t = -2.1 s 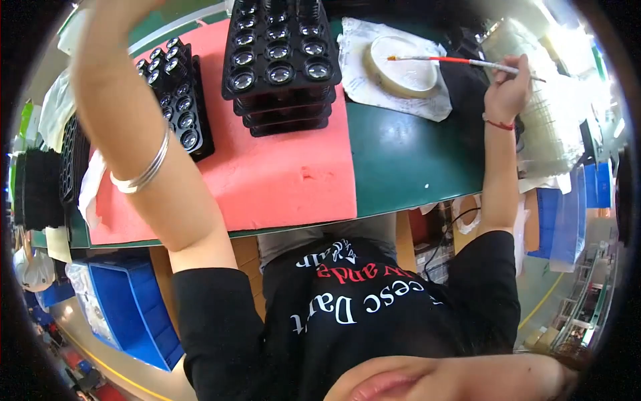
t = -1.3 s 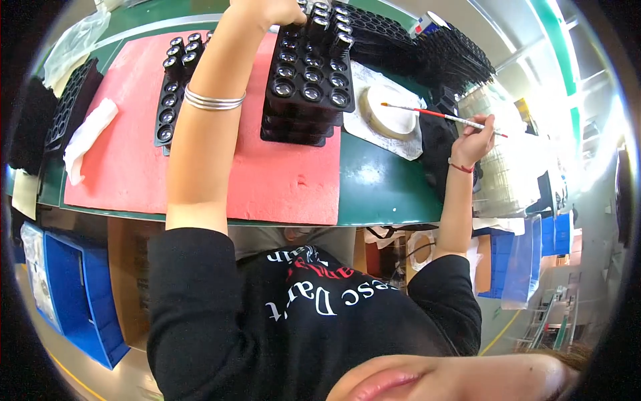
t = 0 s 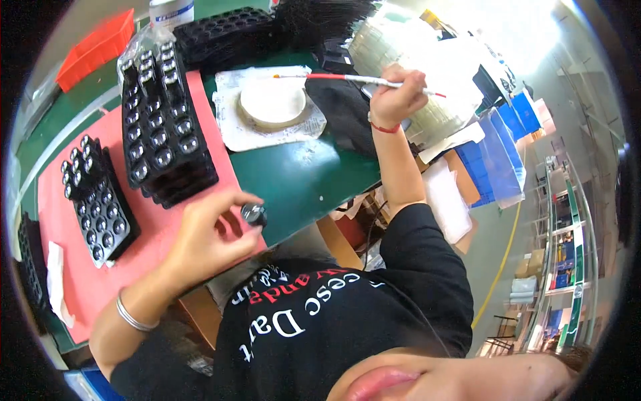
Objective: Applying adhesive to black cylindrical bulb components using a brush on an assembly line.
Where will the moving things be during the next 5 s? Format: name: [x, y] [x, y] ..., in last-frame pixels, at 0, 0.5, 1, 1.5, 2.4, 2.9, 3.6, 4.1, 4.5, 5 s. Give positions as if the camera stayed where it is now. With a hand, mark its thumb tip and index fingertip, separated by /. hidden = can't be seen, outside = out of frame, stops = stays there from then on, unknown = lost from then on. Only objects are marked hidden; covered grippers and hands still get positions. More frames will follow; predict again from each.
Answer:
red and white paintbrush: [361, 79] [337, 110] [335, 106] [339, 104] [316, 200] [306, 201] [305, 196] [315, 190] stops
black cylindrical bulb component: [254, 214] [221, 217] [218, 218] [215, 217] [215, 210] [212, 209] [213, 207] [231, 233] [86, 171] [94, 180]
left hand: [253, 234]/[252, 213] [226, 230]/[226, 206] [222, 233]/[222, 211] [220, 232]/[221, 210] [220, 227]/[211, 214] [220, 225]/[202, 217] [212, 218]/[216, 200] [227, 250]/[227, 221] [96, 188]/[82, 166] [98, 187]/[84, 185]
right hand: [421, 71]/[393, 81] [360, 109]/[353, 115] [379, 105]/[358, 110] [380, 92]/[361, 101] [396, 182]/[375, 184] [386, 188]/[366, 186] [383, 184]/[366, 184] [394, 183]/[376, 186] [393, 183]/[376, 187] [390, 188]/[372, 190]

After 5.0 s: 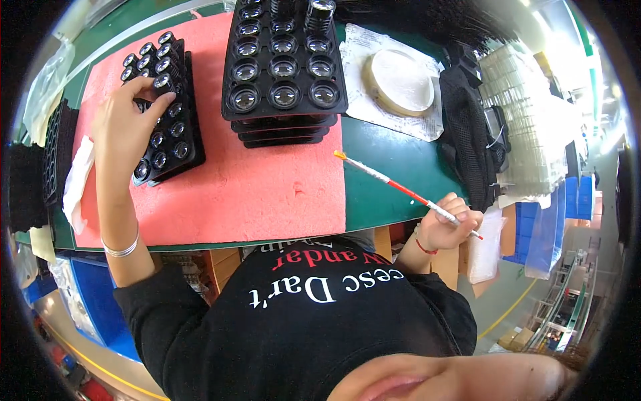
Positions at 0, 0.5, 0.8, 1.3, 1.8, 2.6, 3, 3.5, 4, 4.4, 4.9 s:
red and white paintbrush: [408, 191] [406, 191] [406, 197] [472, 160] [468, 142] [469, 138] [416, 183] [404, 186] [405, 187] [413, 183] [414, 183]
black cylindrical bulb component: hidden hidden hidden outside [324, 189] [319, 172] [318, 163] [316, 162] [316, 162] [323, 183] [122, 102]
left hand: [167, 94]/[149, 87] [166, 90]/[146, 91] [210, 0]/outside outside [311, 195]/[341, 174] [316, 190]/[314, 169] [317, 181]/[307, 170] [317, 178]/[307, 168] [315, 176]/[313, 160] [323, 201]/[327, 175] [126, 113]/[115, 96]
right hand: [478, 225]/[460, 217] [475, 226]/[458, 218] [475, 225]/[459, 216] [495, 213]/[489, 198] [485, 156]/[480, 153] [519, 165]/[501, 157] [496, 210]/[475, 204] [484, 209]/[461, 202] [483, 214]/[462, 205] [487, 214]/[466, 206] [483, 212]/[465, 211]

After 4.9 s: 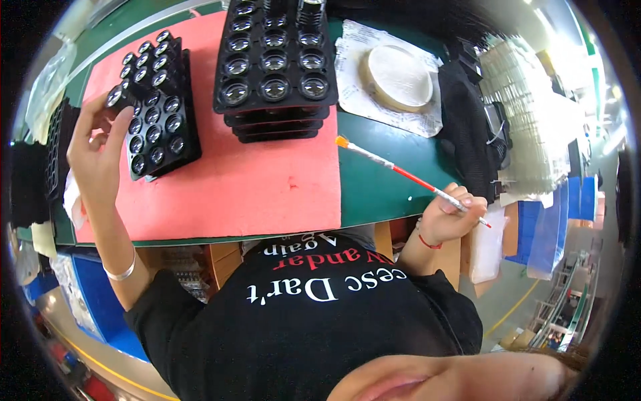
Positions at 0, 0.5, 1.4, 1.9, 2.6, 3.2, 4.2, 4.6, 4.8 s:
red and white paintbrush: [413, 178] [414, 177] [470, 154] [473, 141] [442, 165] [406, 182] [416, 177] stops
black cylindrical bulb component: [120, 98] [143, 93] stops
black cylindrical bulb component: hidden hidden outside [311, 194] [313, 165] [311, 158] [315, 177] [147, 147] [121, 131]
left hand: [125, 109]/[114, 93] [149, 103]/[133, 98] outside [297, 197]/[313, 179] [311, 179]/[312, 157] [314, 173]/[309, 153] [312, 195]/[321, 163] [153, 155]/[137, 125] [128, 141]/[114, 123]
right hand: [484, 209]/[465, 207] [483, 212]/[462, 205] [493, 195]/[488, 183] [488, 156]/[483, 149] [508, 205]/[491, 195] [486, 207]/[465, 199] stops

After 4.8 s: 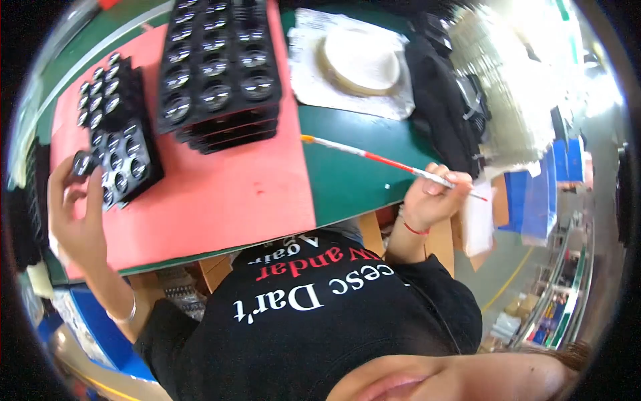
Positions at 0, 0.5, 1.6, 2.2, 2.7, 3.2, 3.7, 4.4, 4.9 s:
red and white paintbrush: [395, 164] [396, 161] [396, 165] [397, 170] [394, 174] [377, 184] [375, 182] [384, 185] [398, 179]
black cylindrical bulb component: [84, 164] [89, 135] hidden [87, 135] stops
black cylindrical bulb component: [250, 5] [250, 5] [219, 3] [298, 214] [301, 181] [308, 183] [305, 183] [295, 178] [283, 168]
left hand: [93, 173]/[77, 157] [94, 146]/[83, 141] [236, 10]/outside [289, 221]/[303, 197] [299, 201]/[297, 183] [304, 203]/[303, 191] [303, 199]/[301, 191] [289, 191]/[292, 177] [281, 185]/[282, 164]
right hand: [472, 190]/[450, 182] [470, 186]/[449, 179] [467, 188]/[445, 181] [471, 195]/[452, 188] [476, 203]/[456, 196] [463, 212]/[442, 203] [456, 210]/[440, 201] [461, 214]/[445, 207] [468, 211]/[453, 206]

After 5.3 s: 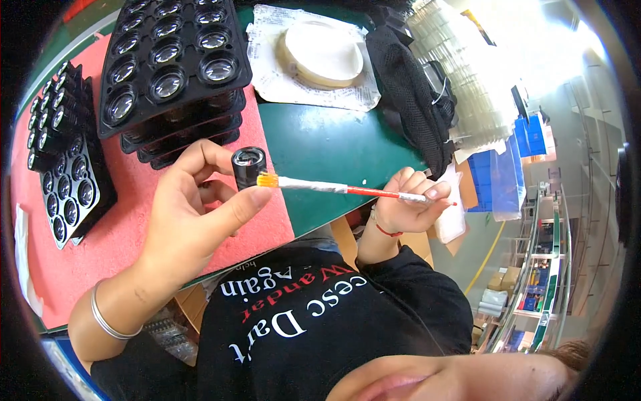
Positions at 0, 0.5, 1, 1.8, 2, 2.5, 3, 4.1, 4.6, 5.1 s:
red and white paintbrush: [357, 190] [358, 179] [362, 169] [370, 164] [368, 165] [366, 168] [367, 163] [407, 101] [382, 132] [353, 172]
black cylindrical bulb component: [250, 169] [254, 168] [255, 167] [34, 136] [60, 146] [65, 141] hidden [64, 139] stops
black cylindrical bulb component: hidden hidden hidden hidden hidden hidden outside [243, 200] [238, 171] [241, 168]
left hand: [263, 194]/[244, 172] [258, 189]/[247, 169] [253, 187]/[258, 159] unknown
right hand: [453, 205]/[429, 197] [451, 198]/[427, 191] [449, 197]/[427, 191] [449, 193]/[428, 188] [448, 194]/[426, 188] [446, 195]/[425, 188] [442, 194]/[422, 183] [436, 115]/[418, 108] [465, 168]/[443, 160] [457, 186]/[428, 178]

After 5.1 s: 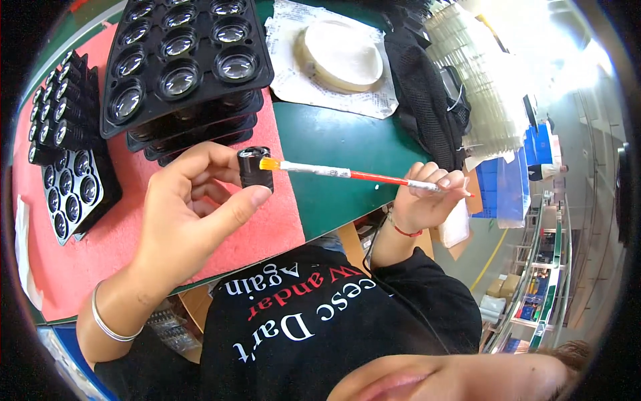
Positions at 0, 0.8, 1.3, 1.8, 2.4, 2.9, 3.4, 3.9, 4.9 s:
red and white paintbrush: [367, 176] [372, 164] [369, 181] [365, 179] [372, 171] [363, 184] [363, 180] [370, 174] [376, 161]
black cylindrical bulb component: [255, 169] [260, 171] [251, 169] [251, 167] [253, 164] [252, 164] [251, 163] [259, 171] [55, 155]
left hand: [260, 191]/[246, 171] [256, 194]/[253, 159] [257, 189]/[243, 173] [250, 184]/[244, 158] [247, 183]/[248, 150] [255, 185]/[247, 156] [247, 181]/[247, 148] [256, 197]/[256, 164] [57, 168]/[44, 161]
right hand: [469, 196]/[442, 187] [467, 196]/[444, 187] [455, 205]/[445, 193] [450, 203]/[437, 194] [455, 200]/[443, 194] [456, 206]/[441, 196] [451, 204]/[437, 194] [451, 204]/[440, 196] [443, 195]/[435, 188]

